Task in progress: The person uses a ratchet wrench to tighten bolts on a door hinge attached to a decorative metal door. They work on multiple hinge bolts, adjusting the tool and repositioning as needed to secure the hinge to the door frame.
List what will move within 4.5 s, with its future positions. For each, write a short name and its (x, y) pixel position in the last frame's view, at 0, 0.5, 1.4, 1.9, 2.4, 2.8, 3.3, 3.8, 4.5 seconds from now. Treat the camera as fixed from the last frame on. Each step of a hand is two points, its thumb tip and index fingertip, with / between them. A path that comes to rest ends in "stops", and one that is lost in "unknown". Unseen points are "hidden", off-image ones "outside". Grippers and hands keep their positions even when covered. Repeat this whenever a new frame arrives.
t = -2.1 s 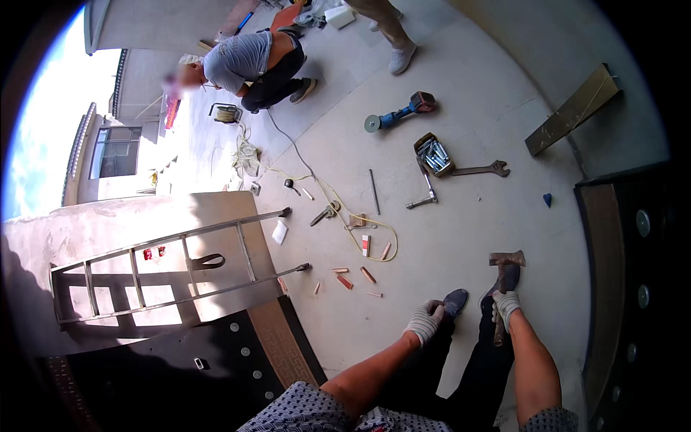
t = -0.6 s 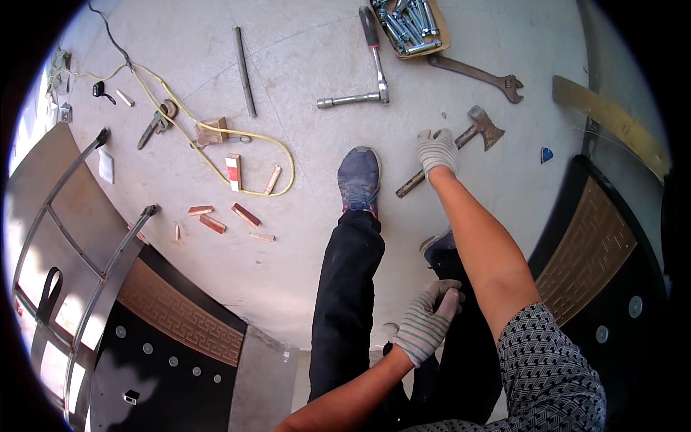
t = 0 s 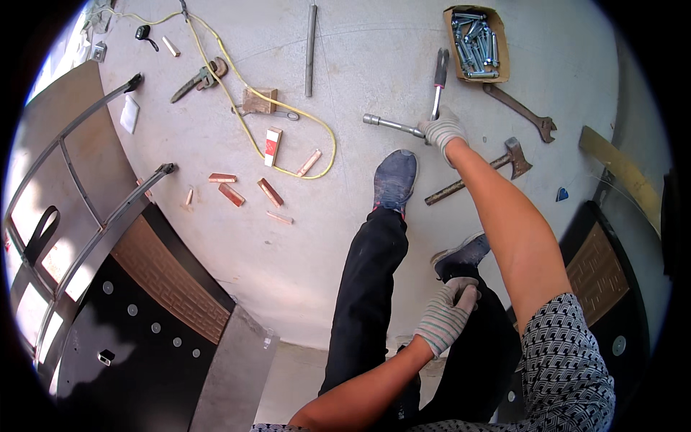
ratchet wrench with red and black handle: (435, 110) (443, 282) outside outside hidden hidden outside outside outside
left hand: (471, 288)/(475, 284) (412, 287)/(421, 289) outside unknown
right hand: (422, 124)/(434, 122) (428, 287)/(439, 286) outside unknown

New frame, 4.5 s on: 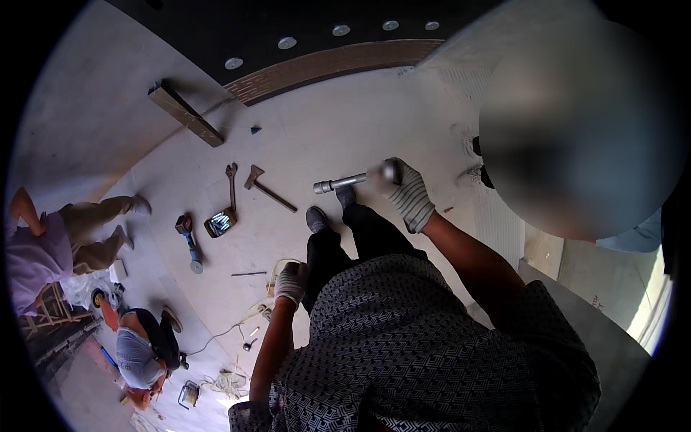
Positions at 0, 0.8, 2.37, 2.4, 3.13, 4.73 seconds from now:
ratchet wrench with red and black handle: (373, 176) (467, 181) (428, 68) (428, 68) (428, 66) hidden
left hand: (302, 266)/(302, 271) (361, 226)/(346, 224) (414, 97)/(405, 96) stops
right hand: (370, 172)/(377, 171) (459, 182)/(466, 181) (424, 72)/(429, 69) (424, 71)/(428, 69) (420, 68)/(421, 63) unknown

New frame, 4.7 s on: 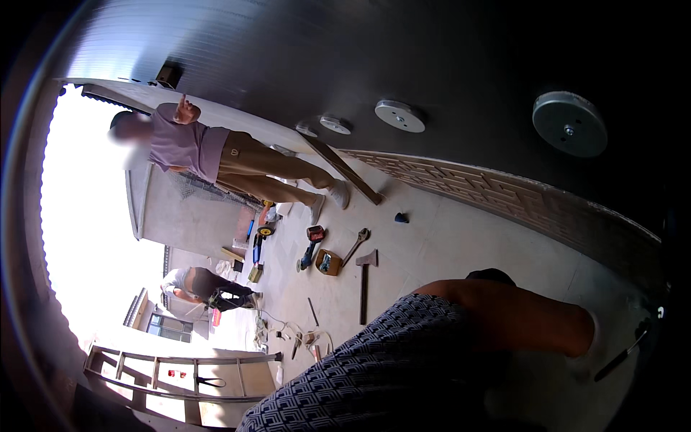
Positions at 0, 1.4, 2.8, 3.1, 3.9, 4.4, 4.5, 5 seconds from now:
ratchet wrench with red and black handle: hidden (650, 310) (651, 314) (650, 312) (627, 327) hidden hidden (654, 310)
left hand: (576, 375)/(571, 361) (572, 379)/(574, 357) (571, 381)/(578, 356) (571, 379)/(579, 355) (574, 375)/(580, 352) stops

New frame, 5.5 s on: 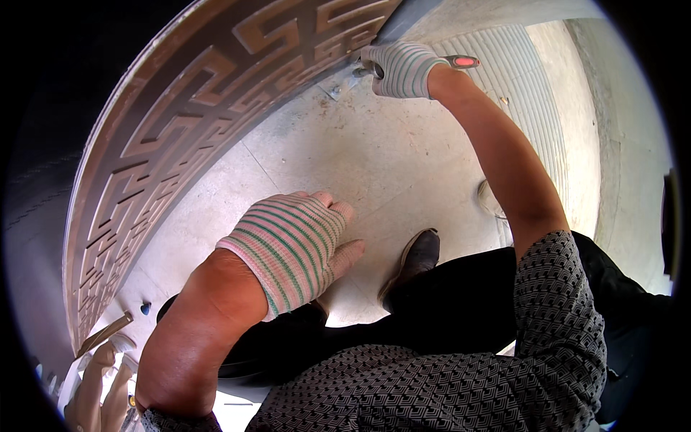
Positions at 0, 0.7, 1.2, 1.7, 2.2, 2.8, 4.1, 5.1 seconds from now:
ratchet wrench with red and black handle: (399, 67) (373, 107) (385, 60) (396, 63) (403, 59) (384, 108) (402, 62) (418, 100)
left hand: (356, 247)/(334, 213) (359, 254)/(337, 219) (354, 255)/(333, 216) (350, 252)/(330, 218) (349, 253)/(329, 218) (355, 251)/(333, 217) (352, 251)/(326, 228) (351, 254)/(328, 219)
right hand: (381, 81)/(377, 68) (362, 47)/(368, 57) (380, 70)/(382, 58) (388, 74)/(382, 62) (381, 71)/(377, 63) (360, 49)/(365, 59) (389, 78)/(381, 65) (366, 54)/(371, 61)

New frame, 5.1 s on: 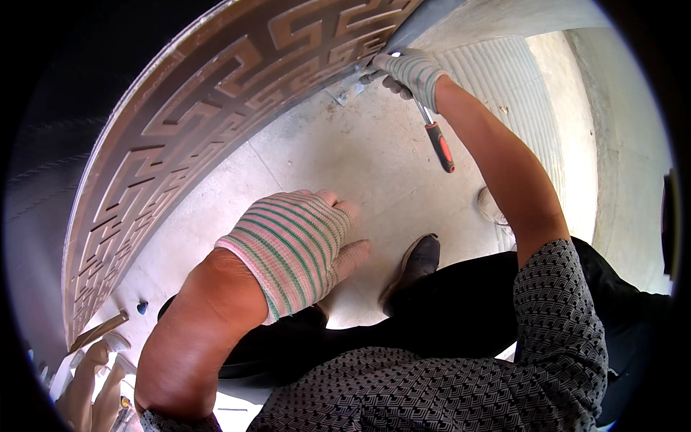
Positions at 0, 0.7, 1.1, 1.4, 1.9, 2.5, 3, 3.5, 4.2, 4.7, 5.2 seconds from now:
ratchet wrench with red and black handle: (422, 108) (407, 77) (415, 65) (414, 65) (416, 69) (408, 113) (404, 80) (418, 65) (418, 64) (416, 70) (401, 75)
left hand: (360, 250)/(337, 216) (362, 247)/(339, 214) (361, 247)/(343, 214) (368, 247)/(342, 226) (364, 252)/(346, 217) (367, 252)/(347, 219) (365, 249)/(342, 216) (363, 245)/(342, 210) (368, 244)/(341, 223) (372, 250)/(346, 227) (368, 255)/(345, 233)
right hand: (374, 63)/(378, 70) (397, 87)/(390, 78) (391, 82)/(383, 75) (389, 83)/(383, 75) (388, 88)/(375, 74) (370, 57)/(376, 69) (392, 87)/(388, 79) (399, 83)/(383, 76) (396, 83)/(383, 77) (389, 89)/(379, 77) (376, 84)/(383, 78)

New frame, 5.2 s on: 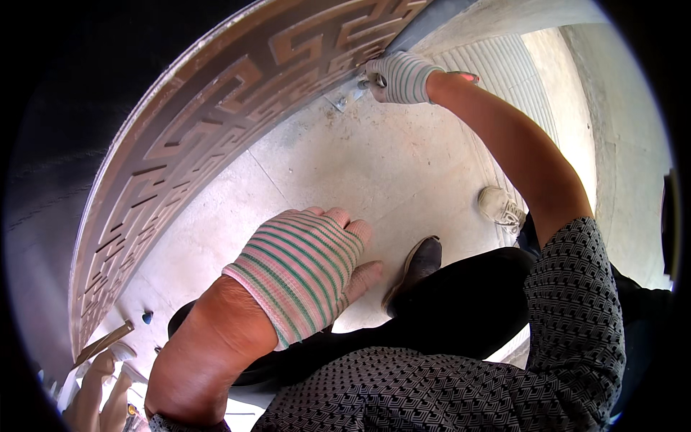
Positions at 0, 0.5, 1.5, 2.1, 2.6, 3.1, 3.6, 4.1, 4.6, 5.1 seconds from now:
ratchet wrench with red and black handle: (399, 80) (403, 123) (393, 82) (401, 79) (413, 118) (420, 115) (391, 83) (413, 73) (390, 75) (427, 114)
left hand: (373, 266)/(350, 244) (377, 259)/(357, 224) (385, 259)/(359, 236) (381, 259)/(359, 225) (381, 257)/(358, 223) (384, 261)/(360, 233) (382, 260)/(359, 226) (384, 258)/(358, 235) (380, 259)/(354, 233) (379, 257)/(358, 218)
right hand: (375, 90)/(382, 83) (367, 66)/(369, 74) (391, 90)/(385, 84) (385, 91)/(377, 83) (361, 74)/(366, 77) (379, 66)/(382, 71) (386, 93)/(381, 85) (390, 92)/(380, 85) (370, 86)/(373, 82) (377, 70)/(382, 74)

